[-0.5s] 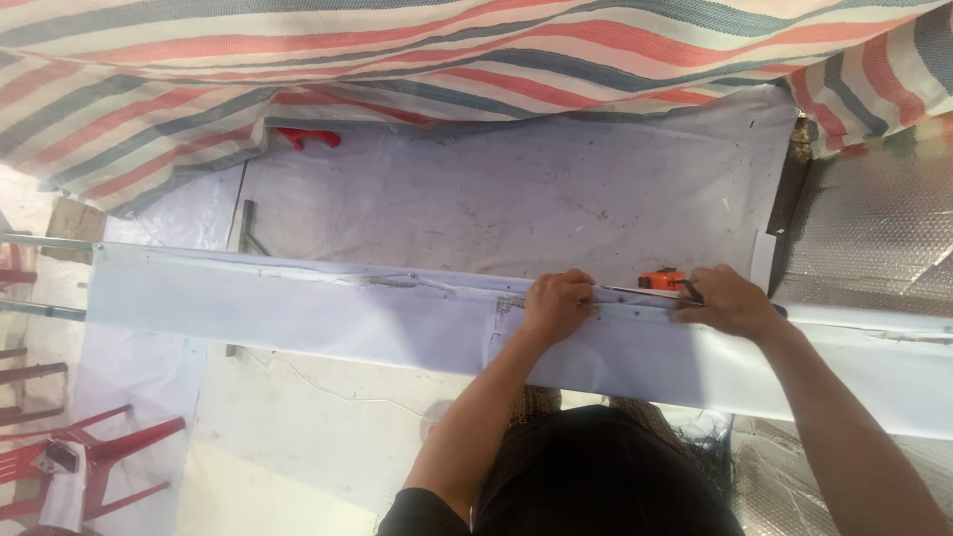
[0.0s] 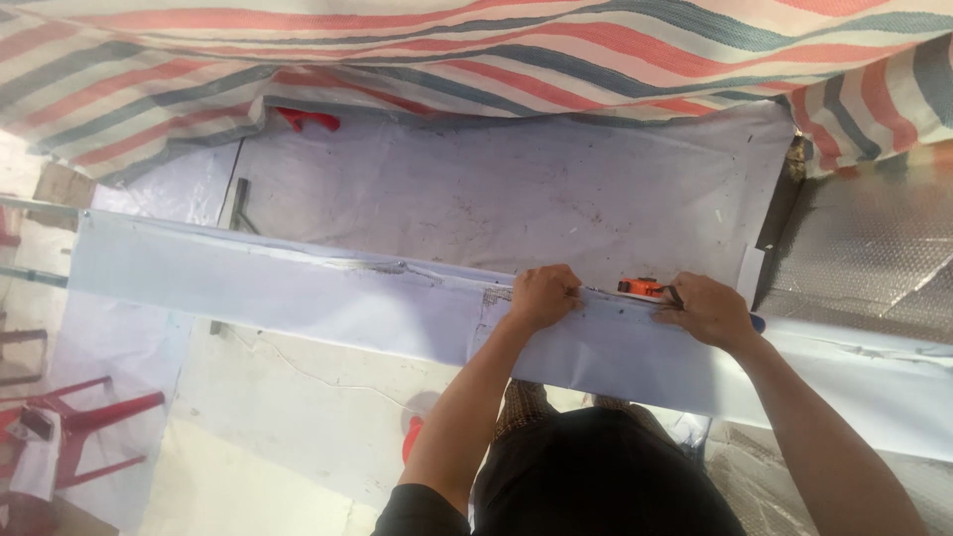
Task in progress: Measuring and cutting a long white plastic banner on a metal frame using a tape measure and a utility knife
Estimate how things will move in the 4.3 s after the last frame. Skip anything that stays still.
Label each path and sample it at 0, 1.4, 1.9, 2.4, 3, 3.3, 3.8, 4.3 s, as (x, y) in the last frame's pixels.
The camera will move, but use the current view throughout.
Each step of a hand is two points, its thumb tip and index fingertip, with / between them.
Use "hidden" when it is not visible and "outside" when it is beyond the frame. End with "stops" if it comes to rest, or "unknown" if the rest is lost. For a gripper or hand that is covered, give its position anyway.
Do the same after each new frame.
orange tape measure with black strap: (640, 287) (653, 286) hidden hidden (476, 435) (412, 384) (233, 375) (78, 288)
blue-handled screwdriver: (685, 308) (748, 325) hidden hidden (500, 498) (402, 464) (216, 415) (330, 396)
left hand: (574, 301)/(573, 296) (429, 368)/(404, 337) (413, 362)/(416, 341) (414, 359)/(412, 327) (342, 365)/(346, 331) (242, 326)/(229, 292) (258, 395)/(276, 370) (90, 283)/(82, 276)
right hand: (656, 313)/(671, 311) (700, 297)/(709, 296) unknown

